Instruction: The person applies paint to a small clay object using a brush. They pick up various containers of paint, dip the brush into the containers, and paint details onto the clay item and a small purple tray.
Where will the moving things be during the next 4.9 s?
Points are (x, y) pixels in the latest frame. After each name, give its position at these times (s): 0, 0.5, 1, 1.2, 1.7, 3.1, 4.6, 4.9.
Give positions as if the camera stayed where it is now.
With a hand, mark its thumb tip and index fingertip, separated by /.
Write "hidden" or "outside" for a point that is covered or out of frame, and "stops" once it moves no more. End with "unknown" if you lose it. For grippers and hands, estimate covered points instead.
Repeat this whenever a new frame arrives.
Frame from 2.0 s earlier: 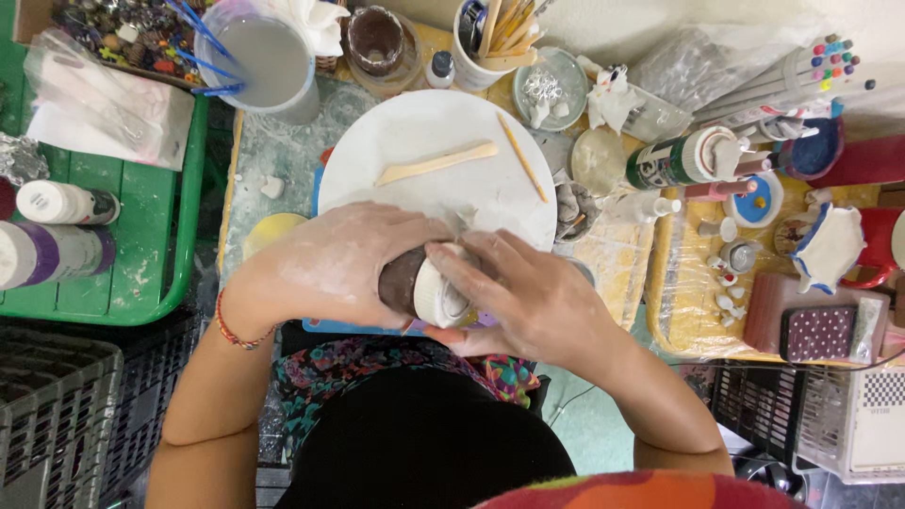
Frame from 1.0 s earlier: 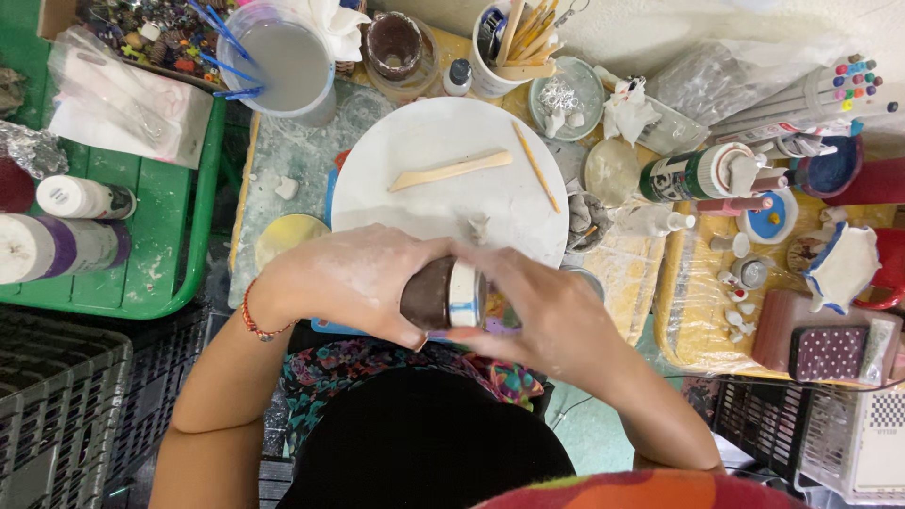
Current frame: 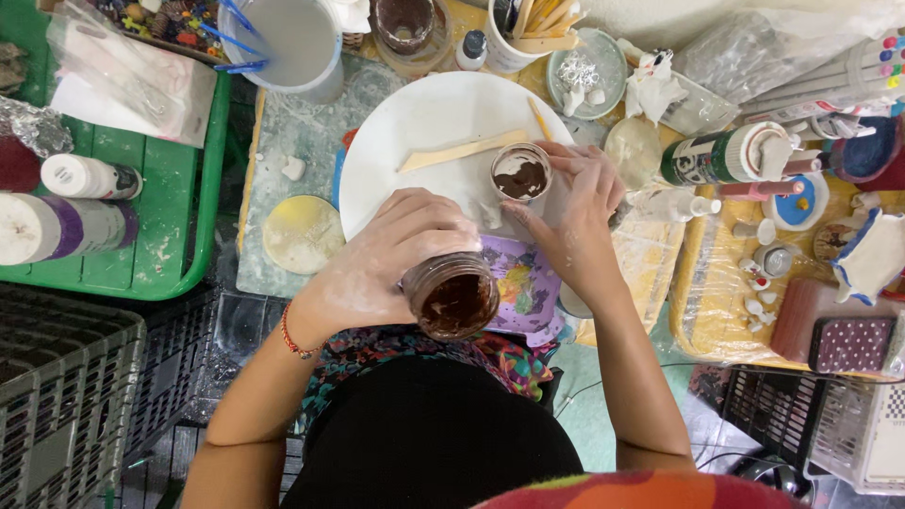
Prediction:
brown paint jar: (451, 291) (423, 272) (437, 256) (448, 256) (451, 264) (429, 231) (393, 198) (392, 196)
yellow paintbrush: (540, 123) (565, 147) (637, 269) (608, 312) (528, 274) (597, 226) (556, 263) (558, 278)
left hand: (459, 312)/(471, 245) (459, 277)/(432, 222) (462, 255)/(443, 205) (462, 266)/(452, 203) (467, 271)/(464, 219) (449, 235)/(427, 180) (448, 220)/(397, 159) (451, 210)/(398, 159)
right hand: (507, 209)/(557, 159) (577, 180)/(589, 173) (691, 304)/(679, 299) (703, 372)/(674, 344) (587, 365)/(583, 338) (657, 234)/(631, 234) (557, 320)/(562, 311) (563, 336)/(567, 327)

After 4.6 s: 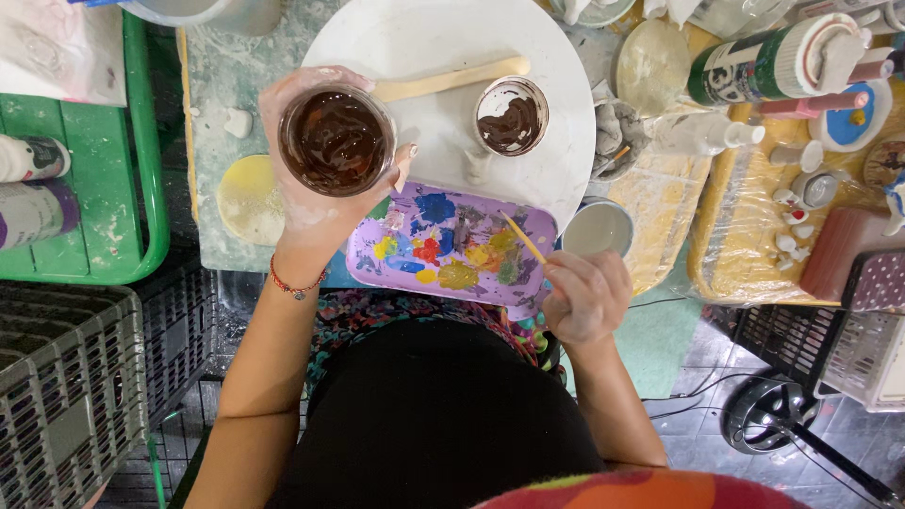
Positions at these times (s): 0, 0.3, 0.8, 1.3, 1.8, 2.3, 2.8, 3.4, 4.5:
brown paint jar: (337, 140) (336, 137) (338, 139) (333, 135) (334, 138) (332, 133) (366, 153) (356, 180) (137, 192)
white jar lid with blue mark: (511, 116) (511, 116) (511, 116) (511, 116) (511, 116) (511, 116) (512, 137) (392, 204) outside
yellow paintbrush: (529, 243) (536, 254) (604, 171) (608, 165) (556, 242) (612, 157) (600, 184) (488, 266) outside
left hand: (414, 163)/(332, 86) (418, 150)/(333, 87) (417, 150)/(334, 83) (413, 147)/(329, 73) (415, 152)/(330, 82) (414, 149)/(330, 82) (409, 174)/(350, 91) (401, 217)/(394, 85) (228, 210)/(87, 80)
right hand: (552, 278)/(558, 265) (559, 294)/(564, 282) (626, 193)/(611, 176) (642, 176)/(600, 183) (588, 247)/(593, 243) (578, 168)/(593, 146) (492, 173)/(576, 157) (407, 252)/(479, 209) (61, 255)/(39, 112)

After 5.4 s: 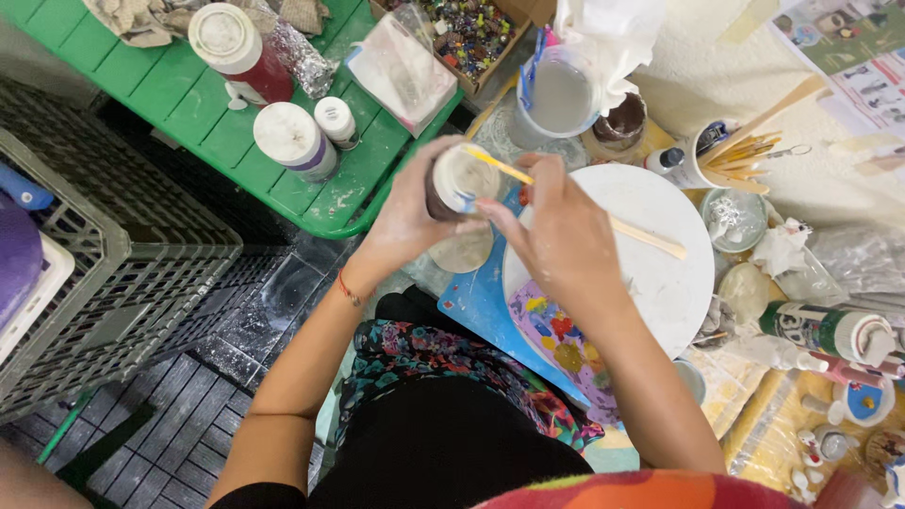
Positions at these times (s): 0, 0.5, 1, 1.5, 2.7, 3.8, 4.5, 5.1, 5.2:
brown paint jar: (445, 191) (443, 169) (470, 188) stops
white jar lid with blue mark: (467, 177) (444, 147) (468, 170) stops
yellow paintbrush: (501, 165) (506, 182) (413, 128) (337, 27) (711, 368) (800, 390) (757, 413) (750, 432) (740, 425)
small white paint bottle: (338, 124) (338, 124) (338, 124) (335, 118) (588, 318) (618, 308) (628, 329) (645, 323) (647, 325)
small white bottle cap: (332, 115) (332, 115) (332, 115) (329, 109) (638, 326) (755, 311) stops
left hand: (482, 228)/(456, 142) (475, 190)/(432, 127) (447, 186)/(409, 125) (357, 191)/(346, 147) (596, 351)/(619, 301) (628, 323)/(660, 299) (636, 343)/(667, 312) (631, 345)/(676, 299) (630, 349)/(678, 302)
right hand: (481, 207)/(530, 172) (493, 219)/(526, 186) (403, 179)/(426, 141) (339, 121)/(345, 77) (605, 336)/(667, 348) (792, 388)/(743, 376) (746, 406)/(746, 401) (740, 417)/(741, 416) (728, 409)/(738, 412)

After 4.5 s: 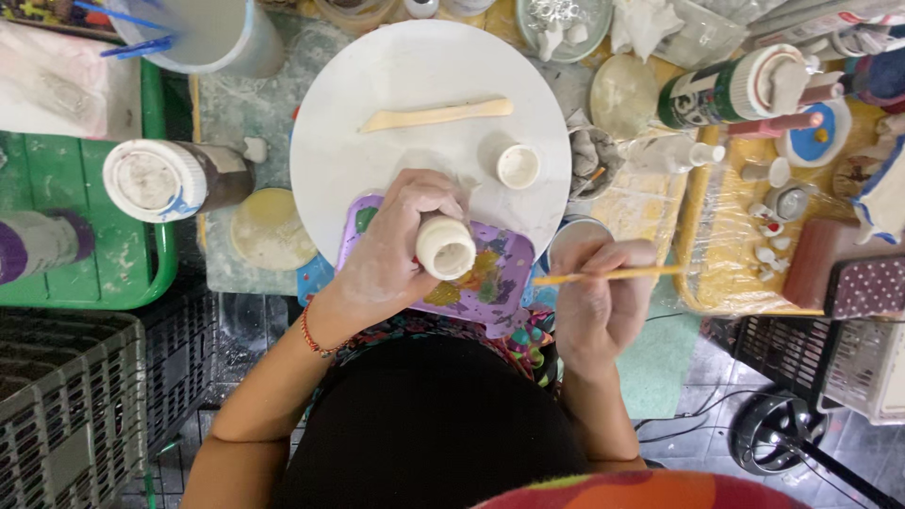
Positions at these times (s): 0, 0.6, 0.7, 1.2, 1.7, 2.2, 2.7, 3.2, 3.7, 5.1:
yellow paintbrush: (608, 274) (583, 319) (567, 317) (532, 295) (517, 268) (563, 255) (549, 268) (526, 270) (526, 273) (534, 261)
small white paint bottle: (444, 246) (456, 230) (460, 232) (464, 240) (468, 235) (456, 226) (396, 194) (383, 191) (391, 191) (395, 195)
left hand: (464, 256)/(455, 213) (461, 259)/(440, 202) (462, 264)/(443, 205) (480, 262)/(450, 214) (481, 257)/(454, 208) (466, 248)/(439, 203) (412, 222)/(378, 169) (408, 217)/(367, 171) (406, 216)/(376, 168) (408, 219)/(379, 176)
right hand: (590, 275)/(596, 262) (560, 311)/(577, 297) (544, 308)/(568, 298) (506, 276)/(533, 270) (495, 257)/(505, 238) (579, 250)/(579, 246) (567, 269)/(563, 264) (537, 273)/(539, 268) (534, 277)/(536, 272) (548, 263)/(551, 258)

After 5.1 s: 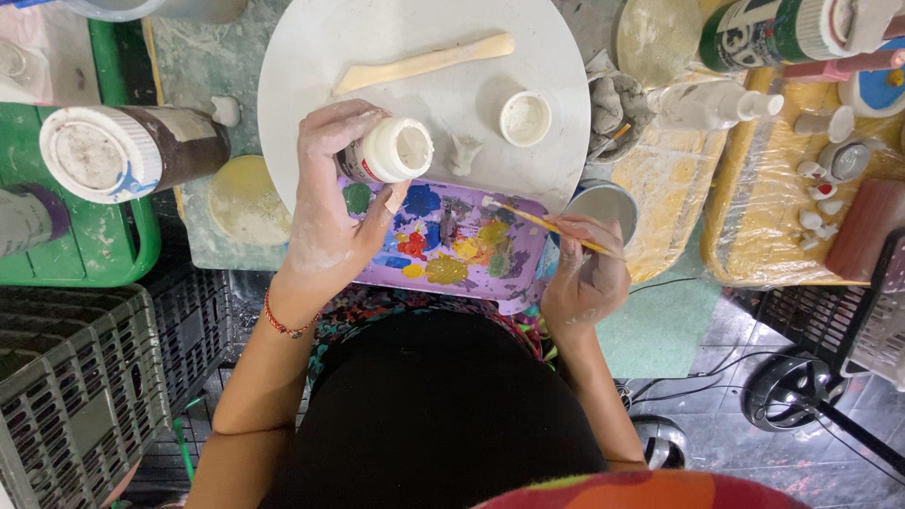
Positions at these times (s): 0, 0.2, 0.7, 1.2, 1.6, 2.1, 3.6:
yellow paintbrush: (552, 228) (545, 234) (609, 241) (639, 225) (623, 214) (595, 205) (633, 148)
small white paint bottle: (389, 151) (388, 152) (390, 152) (364, 146) (358, 149) (342, 146) (354, 135)
left hand: (406, 180)/(368, 128) (406, 179)/(368, 127) (407, 179)/(372, 129) (398, 176)/(340, 123) (394, 183)/(333, 126) (384, 176)/(319, 126) (334, 204)/(260, 132)
right hand: (567, 230)/(570, 224) (555, 237)/(560, 234) (646, 235)/(645, 212) (619, 227)/(614, 207) (603, 223)/(591, 216) (595, 217)/(582, 225) (641, 143)/(633, 144)

